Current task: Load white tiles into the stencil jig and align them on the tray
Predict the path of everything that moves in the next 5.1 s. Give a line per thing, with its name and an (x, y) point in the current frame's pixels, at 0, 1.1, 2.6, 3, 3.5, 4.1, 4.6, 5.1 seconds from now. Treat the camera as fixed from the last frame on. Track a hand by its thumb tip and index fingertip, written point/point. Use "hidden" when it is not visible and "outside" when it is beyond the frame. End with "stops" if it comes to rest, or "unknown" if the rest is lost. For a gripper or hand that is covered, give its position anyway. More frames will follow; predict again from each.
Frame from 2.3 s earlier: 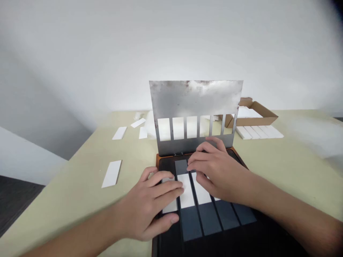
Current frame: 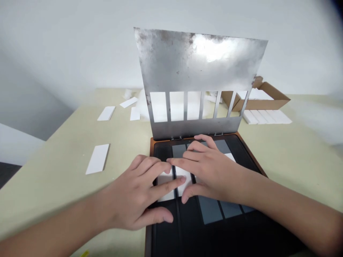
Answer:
left hand: (170, 215)/(185, 181) (173, 252)/(190, 201) (184, 243)/(189, 190) (179, 223)/(187, 190) (174, 214)/(187, 191) (173, 204)/(185, 190) (172, 210)/(187, 191) (176, 205)/(188, 192)
right hand: (180, 205)/(170, 164) (180, 172)/(173, 165) (196, 168)/(170, 165) (176, 188)/(170, 160) (182, 165)/(183, 163) (193, 169)/(190, 175) (193, 171)/(192, 177) (188, 178)/(193, 184)

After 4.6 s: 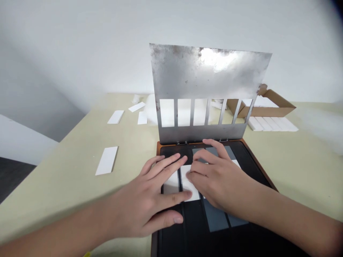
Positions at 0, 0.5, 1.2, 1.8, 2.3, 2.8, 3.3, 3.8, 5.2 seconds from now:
translucent film strip: (215, 215) (215, 215) (215, 215) (215, 215) (215, 215) (210, 181) (209, 180) (209, 176) (208, 173)
left hand: (177, 215)/(192, 196) (182, 210)/(193, 197) (181, 207)/(194, 201) (206, 213)/(211, 189) (211, 216)/(213, 188) (212, 230)/(215, 206) (214, 254)/(219, 217) (210, 223)/(213, 197) (209, 221)/(215, 196)
right hand: (199, 176)/(197, 182) (194, 183)/(199, 189) (225, 183)/(214, 180) (219, 192)/(209, 180) (221, 233)/(206, 173) (215, 205)/(207, 178) (218, 220)/(208, 177) (212, 208)/(208, 178) (216, 179)/(205, 170)

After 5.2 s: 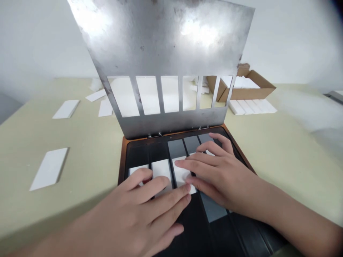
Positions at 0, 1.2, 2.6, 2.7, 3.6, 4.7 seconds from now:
translucent film strip: (181, 171) (182, 171) (179, 170) (180, 171) (183, 177) (183, 178)
left hand: (183, 226)/(191, 195) (174, 208)/(183, 186) (180, 214)/(186, 191) (180, 214)/(186, 192) (173, 205)/(185, 190) (178, 208)/(183, 193)
right hand: (192, 176)/(179, 167) (190, 174)/(177, 166) (185, 180)/(178, 151) (185, 180)/(179, 154) (190, 170)/(182, 172) (191, 173)/(181, 173)

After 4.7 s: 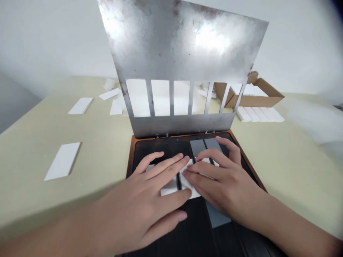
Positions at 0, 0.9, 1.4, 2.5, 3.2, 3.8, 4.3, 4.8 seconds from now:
left hand: (184, 209)/(187, 195) (185, 211)/(188, 197) (182, 212)/(188, 197) (185, 218)/(190, 198) (198, 184)/(189, 189) (208, 208)/(210, 181) (211, 207)/(213, 178) (212, 207)/(212, 178)
right hand: (196, 176)/(186, 175) (205, 178)/(194, 178) (231, 166)/(210, 170) (237, 158)/(218, 165) (243, 146)/(232, 142) (246, 146)/(233, 139) (228, 170)/(218, 151) (220, 226)/(202, 163)

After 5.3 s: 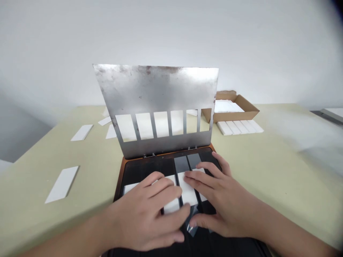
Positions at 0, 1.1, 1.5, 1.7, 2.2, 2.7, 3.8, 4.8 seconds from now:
left hand: (187, 237)/(190, 210) (182, 225)/(195, 212) (184, 253)/(174, 225) outside/(191, 224) outside/(190, 224) outside/(191, 221) outside/(193, 209) (186, 243)/(192, 226)
right hand: (191, 226)/(183, 181) (188, 207)/(184, 183) (192, 205)/(183, 181) (190, 213)/(185, 181) (192, 204)/(184, 178) (191, 216)/(186, 183) (188, 196)/(185, 184) (189, 196)/(181, 176)

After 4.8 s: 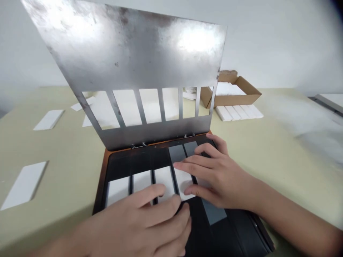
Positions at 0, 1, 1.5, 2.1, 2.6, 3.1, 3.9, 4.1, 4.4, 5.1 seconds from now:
left hand: (184, 243)/(190, 222) (180, 213)/(180, 194) (186, 226)/(195, 205) (179, 211)/(182, 190) (185, 229)/(191, 202) (188, 233)/(190, 197) (189, 230)/(191, 195) (190, 231)/(191, 194) (189, 231)/(190, 194) (185, 220)/(191, 203)
right hand: (186, 190)/(177, 168) (183, 196)/(176, 169) (184, 181)/(177, 169) (186, 190)/(175, 168) (183, 180)/(175, 169) (179, 171)/(175, 157) (188, 176)/(182, 176) (189, 177)/(181, 177) (188, 177)/(181, 177) (232, 152)/(221, 166)

